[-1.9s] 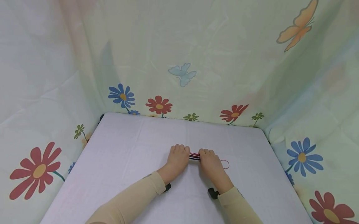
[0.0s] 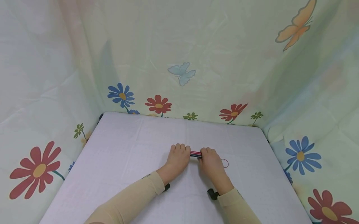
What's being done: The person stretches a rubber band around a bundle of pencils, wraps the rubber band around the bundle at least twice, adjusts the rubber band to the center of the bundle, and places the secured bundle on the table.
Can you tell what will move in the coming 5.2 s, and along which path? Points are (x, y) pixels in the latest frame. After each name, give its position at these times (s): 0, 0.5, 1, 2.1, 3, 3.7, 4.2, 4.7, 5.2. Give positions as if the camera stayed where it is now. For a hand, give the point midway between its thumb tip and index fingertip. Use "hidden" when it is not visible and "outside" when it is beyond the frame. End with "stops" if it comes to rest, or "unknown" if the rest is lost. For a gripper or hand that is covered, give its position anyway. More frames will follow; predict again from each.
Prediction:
red rubber band: (224, 163) (224, 163) (224, 163) (224, 163) hidden hidden (221, 162) (219, 161) (216, 160)
right hand: (208, 156) (216, 150) (217, 145) (210, 151) (213, 153) (225, 161) (230, 165) (230, 166) (224, 162)

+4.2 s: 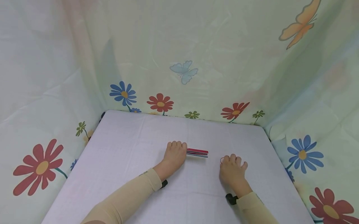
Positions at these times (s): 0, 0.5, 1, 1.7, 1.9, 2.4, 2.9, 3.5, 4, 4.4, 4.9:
red rubber band: (223, 161) (220, 160) (218, 159) (219, 157) (219, 159) (218, 160) (220, 155) (217, 158) (216, 156) (211, 155) (209, 156)
right hand: (232, 164) (232, 165) (226, 160) (229, 154) (232, 154) (231, 156) (228, 154) (228, 155) (226, 151) (222, 151) (216, 152)

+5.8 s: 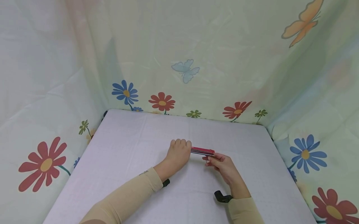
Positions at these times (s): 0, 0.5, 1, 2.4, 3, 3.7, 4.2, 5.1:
bundle of colored pencils: (195, 150) (193, 146) (193, 144) (194, 148) (193, 148) (192, 148) (191, 147) (188, 142)
red rubber band: (209, 156) (208, 153) (203, 151) (208, 152) (207, 153) (208, 152) (209, 151) (203, 146)
left hand: (194, 149) (192, 147) (193, 147) (193, 148) (193, 147) (192, 146) (191, 146) (189, 144)
right hand: (214, 157) (210, 158) (218, 151) (219, 148) (213, 150) (211, 152) (214, 152) (212, 150)

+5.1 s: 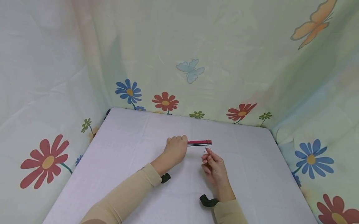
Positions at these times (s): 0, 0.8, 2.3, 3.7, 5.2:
right hand: (215, 152) (225, 147) (217, 149) (212, 144) (207, 150)

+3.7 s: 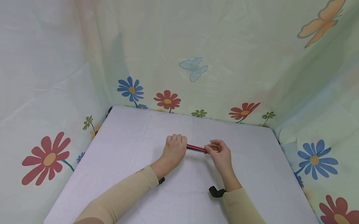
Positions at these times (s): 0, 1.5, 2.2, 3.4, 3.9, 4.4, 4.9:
red rubber band: (205, 150) (205, 150) (204, 150) (202, 151) (200, 152) (199, 152) (197, 152)
right hand: (215, 144) (210, 150) (211, 151) (208, 151) (203, 151) (206, 153) (201, 152)

